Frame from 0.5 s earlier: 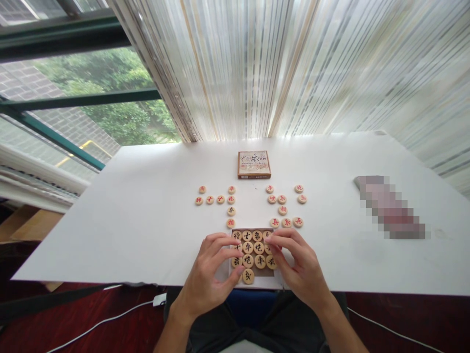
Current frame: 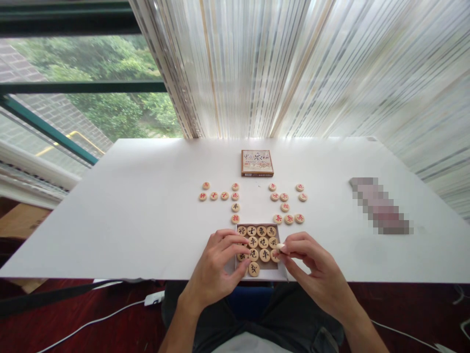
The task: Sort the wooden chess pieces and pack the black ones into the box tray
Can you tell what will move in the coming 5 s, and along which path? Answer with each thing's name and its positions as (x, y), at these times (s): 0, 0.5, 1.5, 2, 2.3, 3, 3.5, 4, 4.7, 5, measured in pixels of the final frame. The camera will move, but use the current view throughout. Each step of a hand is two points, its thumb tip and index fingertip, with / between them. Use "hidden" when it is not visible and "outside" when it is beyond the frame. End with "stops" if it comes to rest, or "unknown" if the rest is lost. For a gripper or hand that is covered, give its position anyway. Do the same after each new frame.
round wooden chess piece with black character: (281, 247) (267, 265) (267, 269) stops
round wooden chess piece with black character: (236, 207) (236, 207) (236, 207) (236, 207) (236, 207) (236, 207) (236, 207) (234, 207) (253, 222) (260, 240)
left hand: (246, 259)/(252, 255) (247, 260)/(253, 256) (248, 260)/(252, 255) (248, 259)/(252, 255) (248, 259)/(252, 255) (246, 256)/(252, 253) (237, 213)/(234, 204) (240, 206)/(237, 205) (256, 222)/(252, 215) (259, 241)/(261, 237)
right hand: (286, 256)/(281, 251) (269, 268)/(267, 271) (272, 264)/(266, 265) (269, 266)/(261, 262) (281, 258)/(274, 256) (282, 262)/(277, 264) (295, 246)/(292, 251) (298, 246)/(295, 252) (296, 245)/(293, 249) (293, 244)/(291, 249)

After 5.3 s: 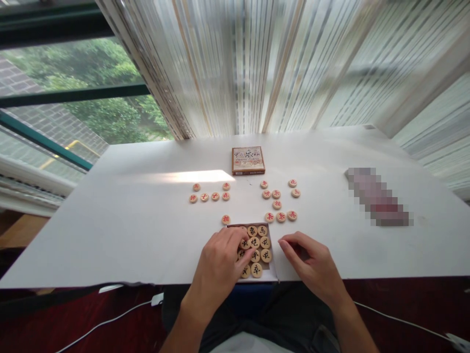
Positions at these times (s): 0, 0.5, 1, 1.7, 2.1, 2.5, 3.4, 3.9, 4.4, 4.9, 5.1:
round wooden chess piece with black character: (245, 244) (248, 241) (253, 235) (257, 236) (257, 236) (258, 236) (262, 234) (264, 235) (270, 236) (268, 243) (261, 248)
left hand: (250, 248)/(250, 240) (248, 246)/(251, 237) (254, 245)/(248, 237) (251, 244)/(252, 239) (251, 244)/(251, 239) (252, 243)/(256, 235) (239, 245)/(241, 240) (237, 247)/(240, 247) (237, 248)/(242, 249) (237, 249)/(241, 247) (238, 248)/(240, 242)
right hand: (283, 242)/(281, 247) (285, 242)/(282, 244) (264, 246)/(256, 238) (264, 245)/(256, 235) (262, 245)/(256, 231) (262, 245)/(256, 229) (268, 243)/(266, 233) (267, 243)/(267, 233) (272, 240)/(276, 241) (269, 254)/(272, 238) (263, 259)/(263, 246)

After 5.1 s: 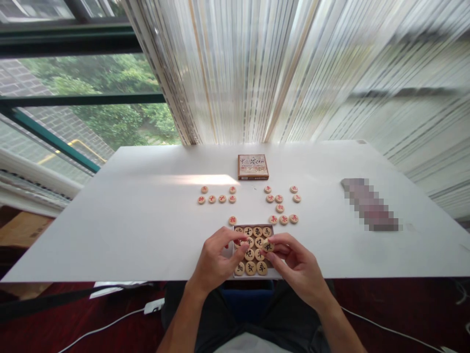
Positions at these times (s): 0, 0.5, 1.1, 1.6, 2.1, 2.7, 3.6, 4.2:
round wooden chess piece with black character: (268, 245) (263, 245) (270, 256) (273, 265) stops
left hand: (246, 246)/(248, 240) (261, 249)/(262, 242) (267, 258)/(270, 254) (274, 268)/(276, 266) (276, 266)/(276, 266) (275, 268)/(276, 265) (248, 241)/(251, 238) (234, 244)/(241, 240)
right hand: (269, 255)/(270, 243) (275, 253)/(270, 245) (285, 242)/(281, 239) (284, 243)/(279, 240) (285, 243)/(279, 241) (285, 242)/(279, 240) (279, 249)/(272, 246) (271, 253)/(268, 254)

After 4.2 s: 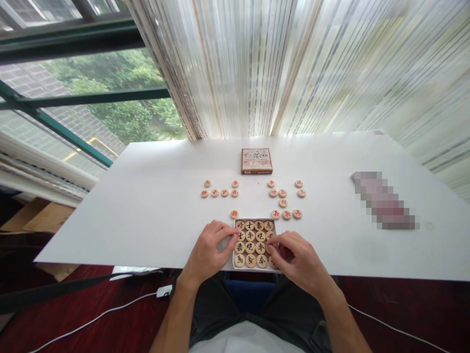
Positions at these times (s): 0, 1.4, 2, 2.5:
left hand: (235, 237)/(241, 234) (237, 239)/(248, 226) (207, 200)/(203, 190) (205, 195)/(203, 192)
right hand: (272, 247)/(268, 248) (273, 239)/(265, 231) (277, 237)/(269, 231) (276, 238)/(270, 233)

